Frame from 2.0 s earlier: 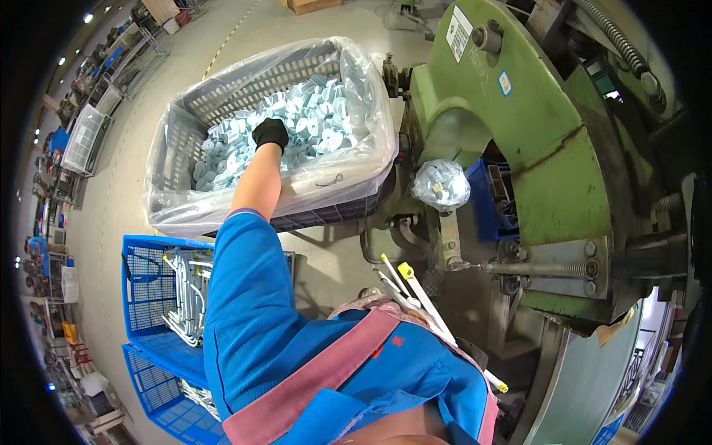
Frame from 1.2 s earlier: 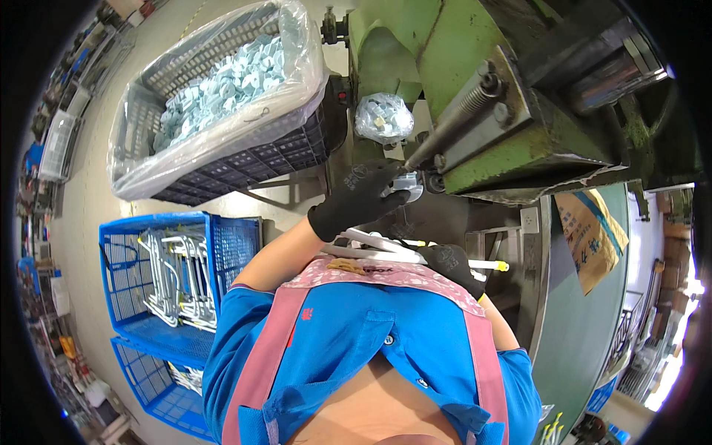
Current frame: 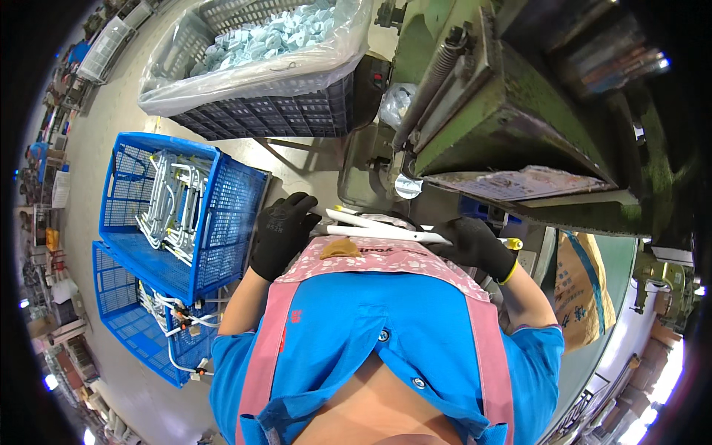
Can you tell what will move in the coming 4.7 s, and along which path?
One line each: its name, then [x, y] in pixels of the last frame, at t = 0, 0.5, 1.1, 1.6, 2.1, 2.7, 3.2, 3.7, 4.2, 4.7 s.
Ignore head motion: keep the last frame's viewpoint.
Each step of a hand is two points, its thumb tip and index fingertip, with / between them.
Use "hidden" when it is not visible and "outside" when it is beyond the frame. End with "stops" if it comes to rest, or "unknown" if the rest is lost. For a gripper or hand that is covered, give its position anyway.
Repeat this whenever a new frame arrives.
white tube frame with yellow end caps: [395, 233] [384, 197] [383, 181] [378, 174] [381, 174] stops
left hand: [316, 218]/[316, 204] [302, 188]/[299, 173] [304, 167]/[300, 154] [308, 162]/[303, 150] [311, 158]/[304, 146] [320, 179]/[318, 144] [316, 167]/[320, 151] [316, 168]/[317, 149] [350, 215]/[339, 194] [374, 237]/[363, 212]
right hand: [432, 253]/[431, 233] [447, 215]/[440, 187] [443, 197]/[441, 178] [473, 174]/[445, 176] [489, 170]/[454, 170] [470, 180]/[450, 173] [441, 199]/[441, 182] [439, 200]/[436, 183] [435, 207]/[438, 188] [432, 204]/[439, 186]

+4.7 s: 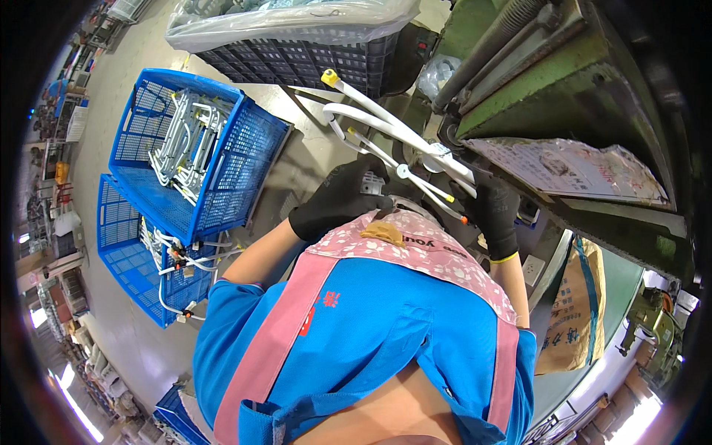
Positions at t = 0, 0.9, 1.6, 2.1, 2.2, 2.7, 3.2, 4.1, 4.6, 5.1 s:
white tube frame with yellow end caps: [409, 138] [408, 141] [422, 154] [407, 147] [408, 148] [424, 152] [423, 150] [373, 191] [317, 224] [229, 298]
pale blue plastic joint cap: [373, 184] [364, 207] hidden hidden hidden [440, 165] [440, 163] [385, 201] hidden hidden
left hand: [389, 205]/[382, 177] [358, 223]/[385, 196] [435, 177]/[438, 148] [373, 134]/[384, 114] [374, 130]/[383, 118] [390, 118]/[394, 114] [392, 117]/[393, 115] [337, 178]/[350, 165] [324, 299]/[319, 295] [283, 358]/[278, 357]
right hand: [455, 184]/[466, 168] [448, 189]/[460, 166] [449, 188]/[463, 171] [447, 185]/[462, 171] [447, 187]/[458, 171] [453, 184]/[471, 179] [455, 188]/[473, 179] [413, 227]/[423, 216] [430, 240]/[429, 239] [302, 211]/[296, 204]

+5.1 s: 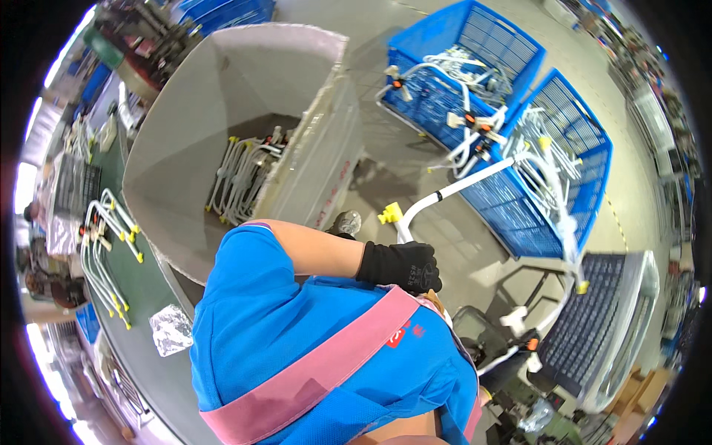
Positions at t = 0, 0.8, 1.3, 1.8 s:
white tube frame with yellow end caps: [489, 239] [231, 122] [232, 165] [255, 175]
pale blue plastic joint cap: hidden [259, 164] [272, 190] [273, 193]
left hand: [421, 288]/[425, 284] [268, 199]/[268, 189] [268, 211]/[266, 201] [271, 213]/[262, 203]
right hand: [533, 346]/[529, 332] [309, 8]/[305, 18] [399, 71]/[398, 79] [447, 198]/[445, 201]

